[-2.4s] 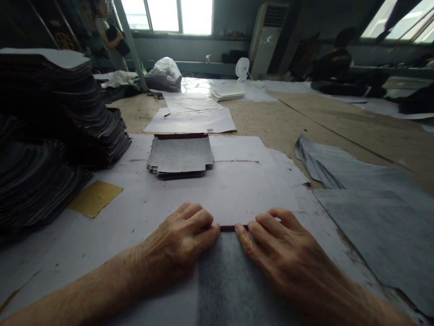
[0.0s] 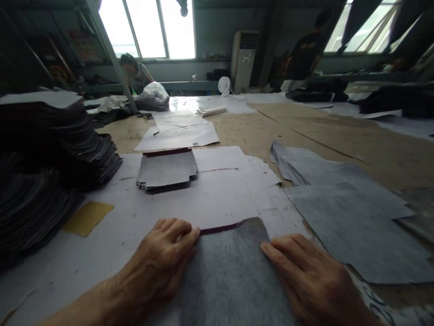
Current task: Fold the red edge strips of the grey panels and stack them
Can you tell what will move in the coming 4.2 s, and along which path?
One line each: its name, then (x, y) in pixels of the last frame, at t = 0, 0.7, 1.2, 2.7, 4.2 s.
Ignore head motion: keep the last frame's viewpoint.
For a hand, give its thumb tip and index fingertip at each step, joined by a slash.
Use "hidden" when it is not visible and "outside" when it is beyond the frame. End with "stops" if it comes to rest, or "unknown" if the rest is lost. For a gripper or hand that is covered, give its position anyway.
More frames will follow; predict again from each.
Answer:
grey panel with red edge: (231, 281) (250, 291) (258, 280) (250, 278) (232, 225)
left hand: (187, 248)/(203, 232) (247, 229)/(252, 219) (240, 232)/(261, 225) (235, 238)/(244, 237) (217, 210)/(217, 206)
right hand: (282, 258)/(259, 249) (284, 255)/(262, 231) (278, 254)/(257, 229) (275, 243)/(253, 228) (231, 196)/(236, 204)

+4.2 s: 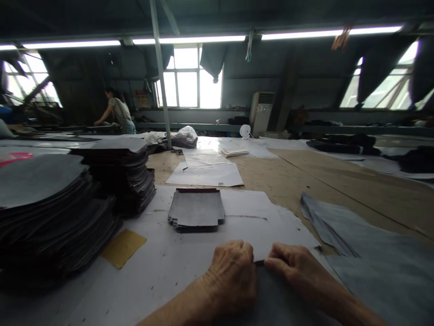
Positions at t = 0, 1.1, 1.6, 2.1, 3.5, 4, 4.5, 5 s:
grey panel with red edge: (275, 299) (196, 205) (198, 208) (194, 208) stops
grey panel with red edge: (390, 290) (390, 290) (390, 290) outside hidden hidden outside outside
left hand: (251, 270)/(251, 265) (202, 209)/(199, 198) (187, 220)/(196, 217) (225, 226)/(223, 208) outside/(382, 304) (336, 261)/(333, 287) (249, 305)/(255, 285) (246, 297)/(266, 298)
right hand: (267, 256)/(273, 269) (208, 187)/(211, 185) (235, 207)/(237, 205) outside unknown

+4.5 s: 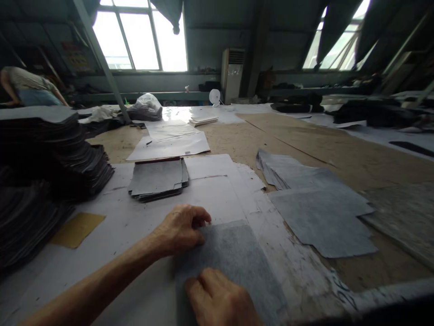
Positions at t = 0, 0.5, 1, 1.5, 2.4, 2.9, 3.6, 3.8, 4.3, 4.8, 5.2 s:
grey panel with red edge: (227, 267) (223, 276) (219, 278) (211, 281) (200, 267) (194, 262) (192, 264) (198, 267) (227, 267) (242, 266) (240, 261)
left hand: (204, 239)/(211, 224) (202, 234)/(217, 230) (202, 235)/(215, 237) (201, 235)/(212, 238) (183, 239)/(194, 243) (170, 273)/(185, 255) (168, 267)/(184, 251) (167, 276)/(184, 254) (199, 239)/(210, 227) (229, 227)/(245, 225) (227, 234)/(248, 226)
right hand: (183, 296)/(189, 304) (226, 225)/(220, 225) (229, 230)/(220, 232) (218, 235)/(212, 235) (202, 236)/(196, 238) (203, 235)/(181, 232) (204, 237)/(177, 235) (199, 239)/(174, 236) (265, 237)/(249, 228) stops

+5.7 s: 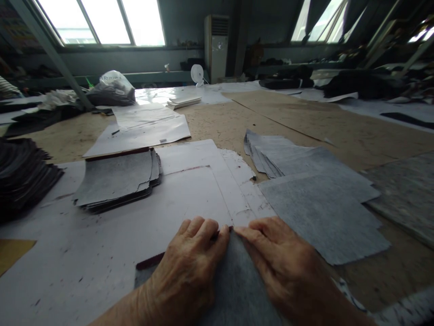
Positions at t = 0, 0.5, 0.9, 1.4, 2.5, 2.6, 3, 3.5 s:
grey panel with red edge: (224, 292) (225, 305) (221, 307) (219, 320) (98, 215) (101, 189) (116, 176) (126, 175)
left hand: (211, 256)/(234, 230) (208, 253)/(232, 233) (193, 253)/(194, 240) (197, 254)/(197, 251) (60, 175)/(77, 181) (33, 156)/(57, 158) (63, 171)/(73, 163) (112, 169)/(104, 156)
right hand: (254, 239)/(239, 234) (255, 250)/(229, 231) (260, 230)/(246, 229) (211, 243)/(212, 244) (122, 150)/(133, 162) (120, 139)/(131, 149) (131, 145)/(139, 143) (138, 149)/(144, 146)

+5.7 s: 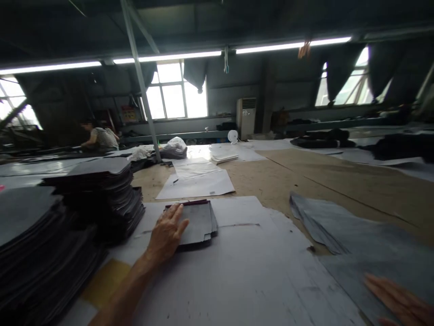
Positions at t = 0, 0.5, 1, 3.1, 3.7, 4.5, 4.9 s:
grey panel with red edge: (380, 285) (380, 285) (428, 321) (264, 322) hidden hidden hidden
fanned bunch of grey panels: (346, 226) (346, 226) (346, 226) (341, 255) (345, 259) (344, 261) (345, 256)
left hand: (187, 219)/(183, 206) (208, 217)/(203, 203) (207, 215)/(203, 200) unknown

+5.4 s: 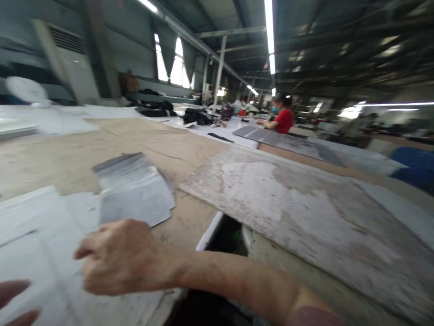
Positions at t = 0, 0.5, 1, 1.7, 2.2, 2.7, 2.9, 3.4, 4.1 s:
right hand: (79, 265)/(89, 248) outside outside outside outside outside outside outside unknown

